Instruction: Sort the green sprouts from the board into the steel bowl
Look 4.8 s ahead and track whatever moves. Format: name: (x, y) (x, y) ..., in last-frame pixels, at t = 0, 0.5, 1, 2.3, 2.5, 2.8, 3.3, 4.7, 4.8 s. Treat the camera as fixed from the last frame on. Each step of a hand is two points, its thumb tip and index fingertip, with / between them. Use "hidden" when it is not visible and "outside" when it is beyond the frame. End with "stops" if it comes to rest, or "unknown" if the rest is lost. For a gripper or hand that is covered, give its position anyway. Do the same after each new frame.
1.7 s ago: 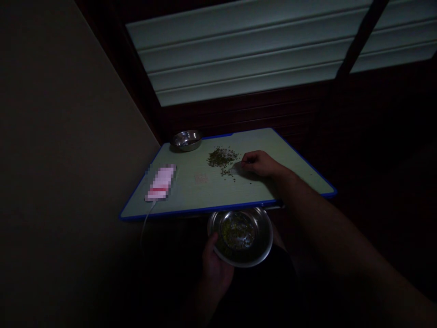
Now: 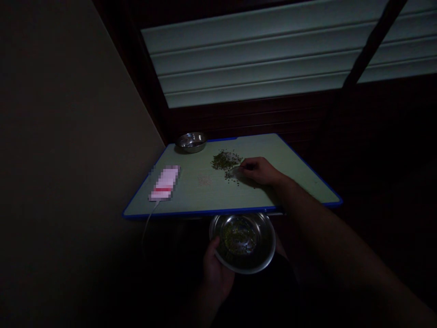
clear plastic spoon: (236, 171) (234, 172) (232, 174) (227, 182) (228, 185) (229, 182) (251, 179) (228, 197) (226, 198)
right hand: (240, 172)/(240, 173) (240, 173)/(240, 173) (237, 173)/(236, 174) (234, 178)/(230, 178) (235, 180)/(233, 180) (238, 178)/(237, 178) (258, 181)/(262, 179) (241, 200)/(241, 198) (238, 199)/(239, 198)

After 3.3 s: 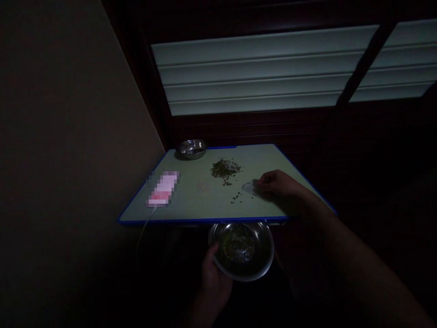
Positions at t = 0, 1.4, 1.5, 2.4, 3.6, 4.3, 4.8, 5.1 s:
clear plastic spoon: (249, 187) (226, 204) (225, 206) (240, 176) (239, 179) (236, 185) (240, 179) (238, 180)
right hand: (256, 190)/(259, 188) (239, 207)/(240, 205) (236, 207)/(237, 206) (246, 174)/(246, 175) (247, 178)/(247, 180) (244, 184)/(246, 185) (247, 178)/(249, 180) (245, 180)/(246, 181)

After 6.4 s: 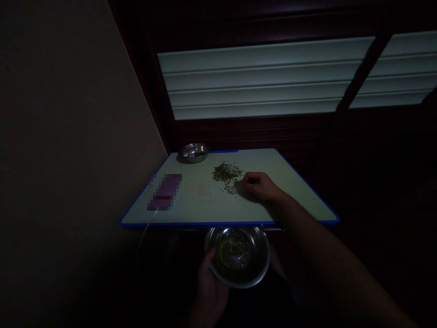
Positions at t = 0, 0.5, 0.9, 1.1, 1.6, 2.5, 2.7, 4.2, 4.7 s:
clear plastic spoon: (238, 185) (234, 182) (204, 181) hidden hidden (241, 181) (239, 183) (235, 184) (235, 184)
right hand: (244, 186)/(244, 187) (241, 182)/(242, 184) (208, 182)/(198, 172) (189, 181)/(178, 179) (186, 181)/(176, 181) (244, 182)/(247, 182) (243, 184)/(246, 185) (240, 184)/(242, 185) (239, 185)/(242, 185)

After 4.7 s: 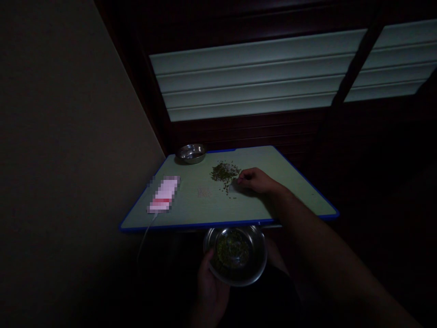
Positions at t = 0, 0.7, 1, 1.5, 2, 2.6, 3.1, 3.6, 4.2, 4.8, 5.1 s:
clear plastic spoon: (234, 183) (232, 185) (229, 188) (231, 186) (230, 186) (232, 184) (234, 184) (234, 182) (226, 184) (223, 184) (222, 185)
right hand: (238, 184)/(240, 184) (234, 186)/(235, 186) (233, 187)/(233, 187) (236, 186)/(237, 186) (236, 187)/(238, 187) (236, 184)/(240, 186) (238, 184)/(241, 185) (237, 182)/(241, 184) (231, 184)/(233, 186) (229, 182)/(228, 184) (228, 184)/(226, 184)

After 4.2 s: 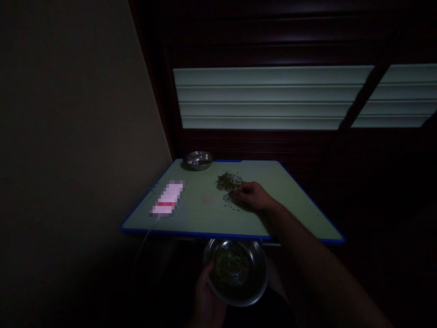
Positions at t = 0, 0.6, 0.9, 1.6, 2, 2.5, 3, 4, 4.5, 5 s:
clear plastic spoon: (231, 195) (227, 194) (226, 195) (224, 198) (223, 198) (222, 199) (223, 200) (242, 199) (228, 211) (223, 226)
left hand: (213, 261)/(220, 252) (214, 261)/(220, 251) (213, 261)/(219, 250) (214, 260)/(221, 254) (214, 260)/(221, 249) (214, 260)/(221, 251) (214, 260)/(220, 254) (215, 254)/(221, 244) stops
right hand: (235, 195)/(237, 197) (233, 193)/(232, 194) (232, 194)/(230, 195) (230, 196)/(228, 196) (229, 196)/(227, 196) (227, 197)/(226, 198) (228, 198)/(227, 199) (246, 199)/(249, 200) (236, 212)/(238, 213) (234, 231)/(233, 230)

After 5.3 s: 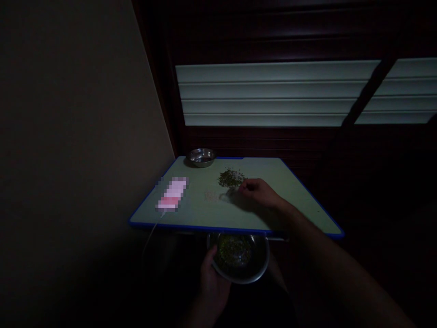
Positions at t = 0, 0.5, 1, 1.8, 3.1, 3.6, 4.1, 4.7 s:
clear plastic spoon: (229, 193) (238, 186) (233, 193) (239, 193) (238, 191) (235, 196) (240, 194) (240, 194)
right hand: (239, 194)/(241, 196) (244, 187)/(241, 187) (241, 192)/(239, 192) (247, 191)/(247, 195) (245, 190)/(245, 193) (244, 192)/(244, 195) (247, 194)/(247, 197) (247, 195)/(247, 197)

